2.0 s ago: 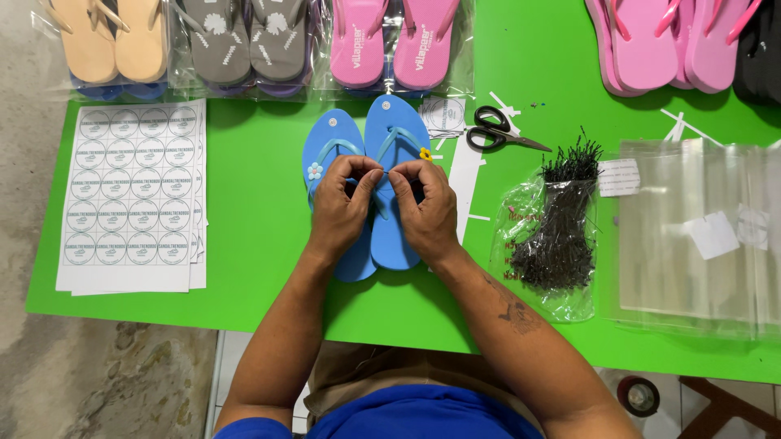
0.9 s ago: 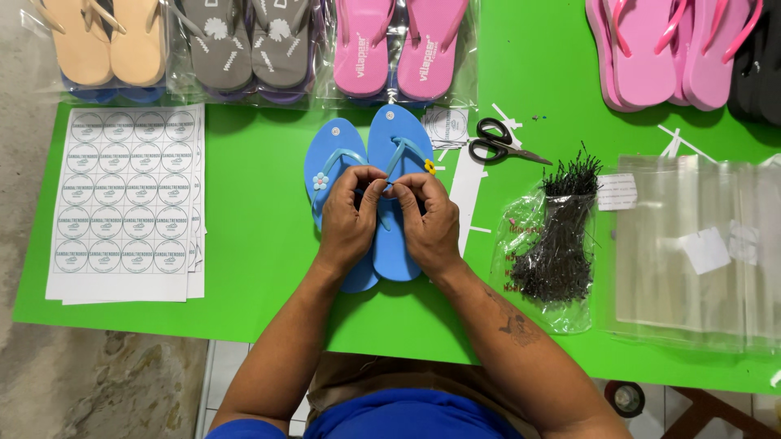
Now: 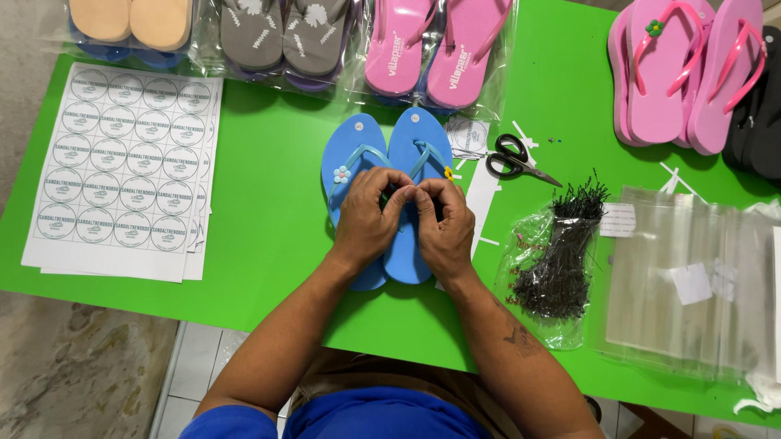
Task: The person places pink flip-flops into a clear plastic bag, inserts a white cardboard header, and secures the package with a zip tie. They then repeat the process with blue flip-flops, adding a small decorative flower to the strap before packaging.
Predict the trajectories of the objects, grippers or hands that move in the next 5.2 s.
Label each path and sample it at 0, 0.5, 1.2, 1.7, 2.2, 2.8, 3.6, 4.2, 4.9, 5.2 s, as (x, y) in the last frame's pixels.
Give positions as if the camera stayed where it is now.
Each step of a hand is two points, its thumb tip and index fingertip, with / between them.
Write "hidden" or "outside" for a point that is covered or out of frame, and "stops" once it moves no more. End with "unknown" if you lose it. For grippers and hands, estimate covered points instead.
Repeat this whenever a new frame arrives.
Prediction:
pair of blue flip-flops with flowers: (387, 195) (388, 196) (389, 197) (387, 196) (392, 196) (387, 196) (378, 193) (383, 199) (431, 78) (426, 75)
left hand: (410, 190)/(405, 186) (408, 186)/(403, 183) (409, 190)/(405, 186) (409, 186)/(402, 183) (392, 169)/(383, 155) (342, 162)/(336, 150) (349, 166)/(328, 153) (364, 195)/(325, 173) (412, 84)/(381, 18) (402, 140)/(349, 85)
right hand: (416, 190)/(419, 192) (422, 192)/(419, 192) (417, 190)/(418, 192) (415, 190)/(418, 189) (432, 182)/(435, 176) (384, 254)/(428, 213) (382, 254)/(430, 208) (421, 251)/(476, 191) (466, 135)/(500, 96) (459, 152)/(492, 130)

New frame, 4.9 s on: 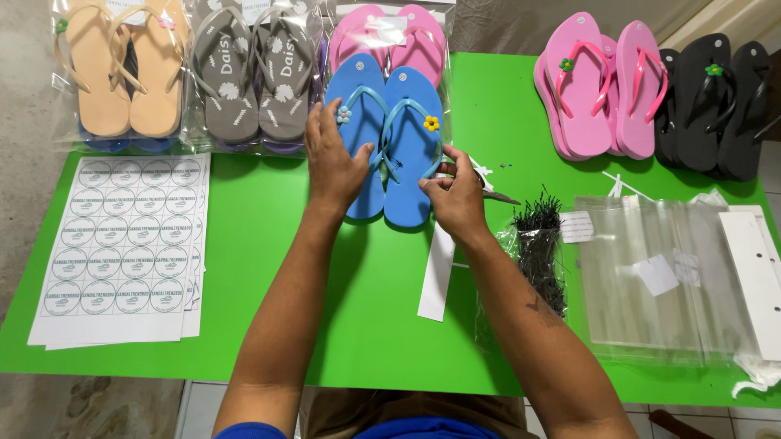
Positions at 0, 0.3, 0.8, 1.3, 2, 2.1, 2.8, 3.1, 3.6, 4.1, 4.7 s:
left hand: (369, 146)/(333, 99) (367, 193)/(314, 153) (371, 197)/(315, 153) (369, 196)/(342, 157) (372, 194)/(328, 160) (370, 194)/(326, 159) (358, 192)/(319, 162) (357, 191)/(323, 163) (558, 270)/(562, 242) (603, 264)/(581, 245) (604, 269)/(586, 274)
right hand: (422, 182)/(445, 146) (419, 197)/(445, 175) (427, 186)/(440, 164) (426, 186)/(432, 170) (448, 254)/(466, 219) (504, 257)/(519, 232) (562, 267)/(589, 265) (576, 262)/(586, 266) (569, 261)/(589, 264) (601, 263)/(604, 270) (607, 298)/(601, 295)

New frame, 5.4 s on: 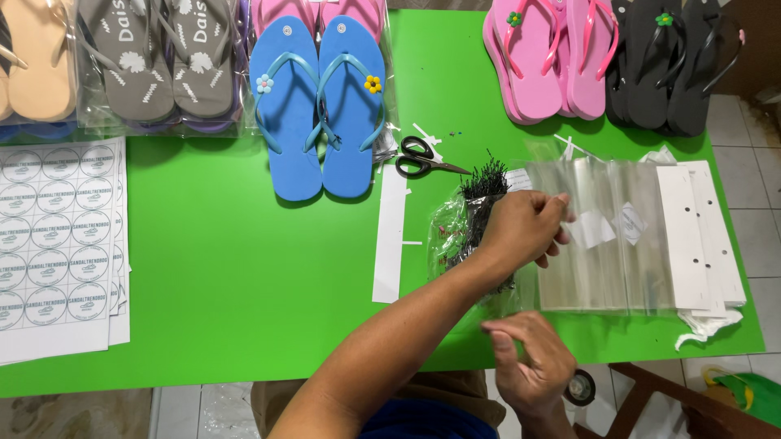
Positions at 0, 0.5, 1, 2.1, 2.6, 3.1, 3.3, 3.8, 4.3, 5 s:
clear plastic bag with white header: (604, 238) (577, 241) (532, 244) (284, 254) (251, 229) (254, 247) (252, 254) stops
left hand: (566, 199)/(566, 223) (567, 215)/(556, 233) (404, 234)/(401, 243) (187, 264)/(208, 270) (91, 223)/(63, 230) (323, 241)/(295, 192) (272, 240)/(238, 195) (277, 240)/(243, 193) (278, 182)/(229, 146) (290, 141)/(272, 150)
right hand: (497, 327)/(492, 327) (543, 237)/(588, 207) (681, 260)/(591, 223) (345, 249)/(348, 205) (355, 223)/(353, 234) (352, 226)/(350, 226) (348, 235)/(352, 228) (343, 241)/(351, 255) (352, 217)/(365, 225) (364, 161)/(371, 159)

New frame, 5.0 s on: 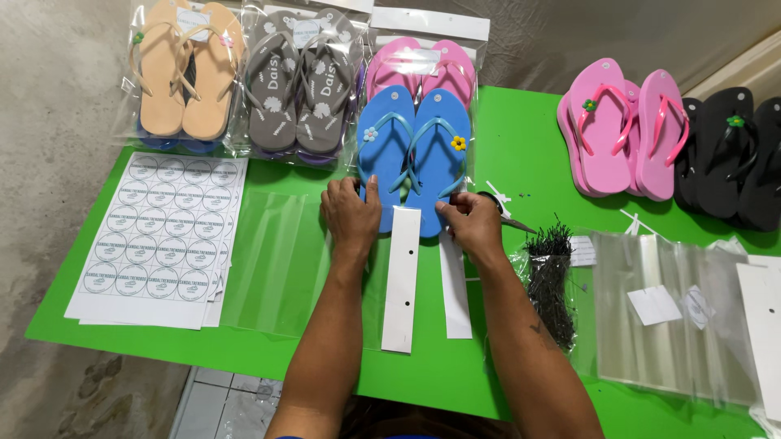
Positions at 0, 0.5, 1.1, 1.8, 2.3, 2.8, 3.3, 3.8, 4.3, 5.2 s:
pair of blue flip-flops with flowers: (412, 159) (454, 121) (505, 166) (500, 160) (502, 161) (501, 161) (516, 242) (522, 257) (526, 248) (542, 240)
left hand: (375, 178)/(357, 184) (386, 180)/(369, 168) (462, 225)/(451, 204) (464, 225)/(452, 208) (464, 228)/(453, 210) (462, 228)/(454, 209) (449, 271)/(450, 249) (449, 281)/(447, 262) (437, 220)/(432, 212) (409, 255)/(399, 221)
right hand: (438, 204)/(443, 203) (486, 175)/(499, 169) (526, 223)/(526, 221) (510, 224)/(516, 220) (512, 225)/(516, 221) (528, 221)/(521, 221) (595, 220)/(579, 214) (590, 228)/(573, 232) (603, 228)/(587, 232) (621, 230)/(604, 231)

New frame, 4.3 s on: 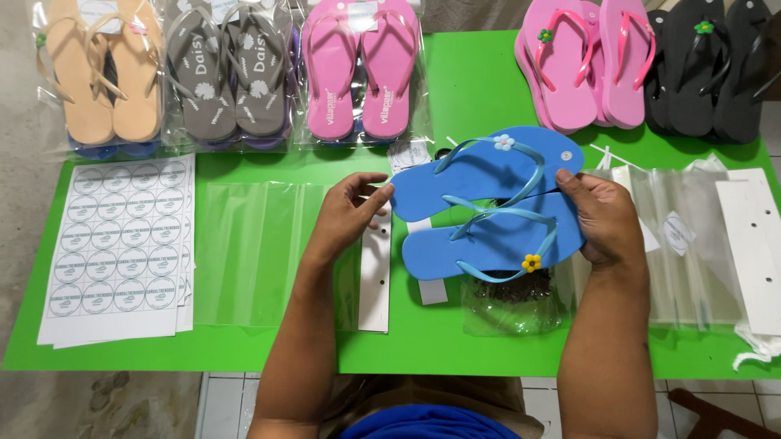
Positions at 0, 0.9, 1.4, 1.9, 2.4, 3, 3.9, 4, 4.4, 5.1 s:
pair of blue flip-flops with flowers: (488, 205) (502, 194) (484, 219) (473, 212) (454, 225) (435, 246) (395, 285) (394, 288) (388, 291) (385, 287)
clear plastic bag with white header: (293, 255) (289, 255) (289, 258) (288, 266) (293, 265) (315, 240) (314, 234) (314, 236) (313, 237) (325, 233)
left hand: (392, 190)/(388, 183) (372, 232)/(355, 197) (384, 229)/(359, 203) (381, 245)/(360, 198) (378, 232)/(360, 190) (411, 233)/(396, 185) (348, 338)/(328, 300) (344, 342)/(325, 304) (332, 355)/(318, 318) (321, 335)/(310, 328)
right hand: (564, 172)/(549, 179) (582, 171)/(567, 175) (531, 168)/(525, 183) (520, 160)/(516, 175) (510, 190)/(499, 190) (490, 232)/(522, 193) (467, 302)/(484, 259) (466, 313)/(485, 268) (445, 356)/(445, 349) (421, 363)/(418, 364)

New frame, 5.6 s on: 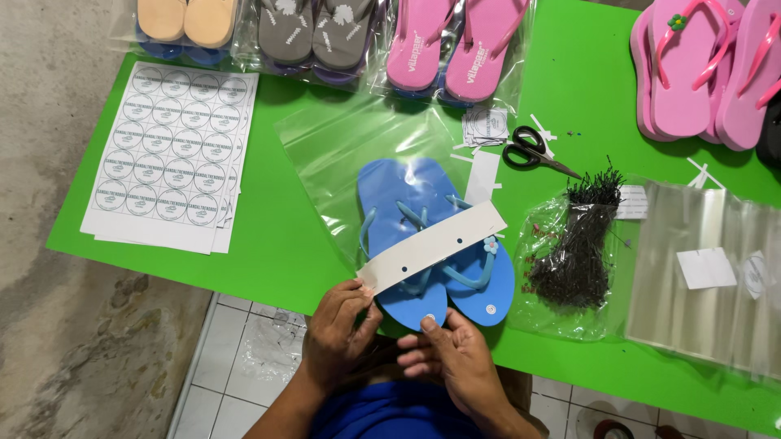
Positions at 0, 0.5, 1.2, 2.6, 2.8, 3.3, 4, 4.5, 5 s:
pair of blue flip-flops with flowers: (432, 244) (437, 239) (413, 255) (414, 218) (412, 220) (416, 214) (407, 205) (412, 207) (420, 204)
clear plastic bag with white header: (384, 195) (392, 190) (354, 194) (416, 200) (416, 209) (424, 220) (417, 222) (417, 225) (422, 227)
left hand: (375, 303)/(368, 295) (450, 272)/(459, 230) (427, 267)/(419, 230) (458, 291)/(469, 256) (405, 306)/(407, 274) (418, 322)/(423, 311) (423, 336)/(426, 325) (421, 335)/(428, 324) (359, 190)/(339, 171)
right hand: (427, 320)/(417, 320) (491, 327)/(497, 321) (480, 313)/(479, 304) (462, 296)/(456, 275) (448, 298)/(445, 283) (443, 296)/(439, 288) (435, 266)/(434, 262) (424, 276)/(421, 294) (449, 330)/(440, 325)

